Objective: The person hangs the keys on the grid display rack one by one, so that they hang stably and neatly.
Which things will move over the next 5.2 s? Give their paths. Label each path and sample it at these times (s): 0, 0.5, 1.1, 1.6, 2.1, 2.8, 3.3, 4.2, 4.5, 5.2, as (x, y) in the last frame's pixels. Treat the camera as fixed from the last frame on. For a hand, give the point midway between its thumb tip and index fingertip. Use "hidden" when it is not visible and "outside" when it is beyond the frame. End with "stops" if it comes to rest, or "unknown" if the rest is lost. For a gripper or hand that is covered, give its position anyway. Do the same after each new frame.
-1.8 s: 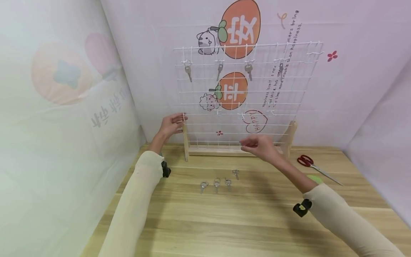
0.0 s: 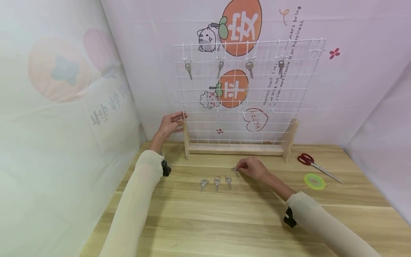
silver key with ring: (236, 171) (235, 172) (248, 165) (269, 147) (284, 130) (319, 74) (325, 63) (312, 61) stops
right hand: (242, 170) (242, 170) (252, 161) (274, 142) (290, 123) (327, 67) (337, 48) (327, 64) (315, 81) (279, 117)

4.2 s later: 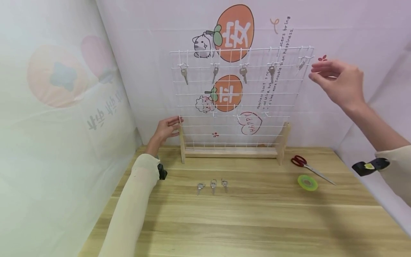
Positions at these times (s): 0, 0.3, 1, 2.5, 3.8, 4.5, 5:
silver key with ring: (200, 188) (200, 188) (200, 188) (200, 188) (200, 186) (207, 172) (210, 150)
right hand: (315, 70) (304, 85) (271, 120) (215, 168) (206, 180) (211, 166) (214, 144)

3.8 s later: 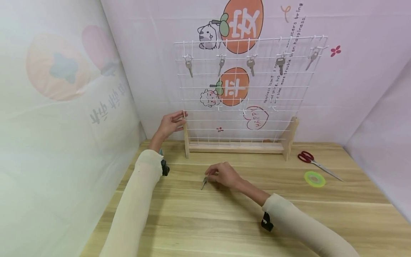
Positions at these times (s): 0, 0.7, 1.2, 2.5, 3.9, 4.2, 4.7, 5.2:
silver key with ring: (205, 182) (212, 168) (215, 146) (218, 115) stops
right hand: (211, 176) (216, 162) (219, 139) (225, 112) (226, 159) (224, 170) (220, 176) (221, 177)

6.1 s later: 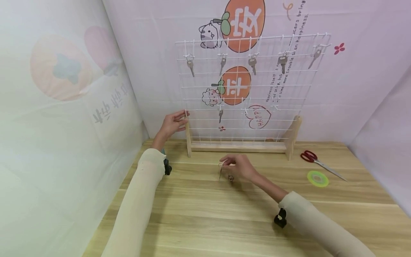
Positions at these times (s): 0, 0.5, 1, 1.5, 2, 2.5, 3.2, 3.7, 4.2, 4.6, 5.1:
silver key with ring: (220, 171) (231, 158) (244, 137) (245, 124) (247, 122) (249, 123) (245, 121) stops
right hand: (226, 164) (235, 154) (250, 134) (252, 119) (252, 116) (253, 114) (254, 113) (255, 121) (249, 137) (241, 153) (235, 167)

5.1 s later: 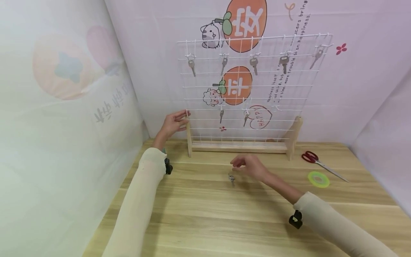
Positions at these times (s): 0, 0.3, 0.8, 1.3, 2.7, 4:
silver key with ring: (232, 179) (232, 179) (232, 178) (237, 178) (271, 138) (281, 117)
right hand: (236, 167) (234, 173) (234, 175) (243, 171) (277, 132) (287, 111)

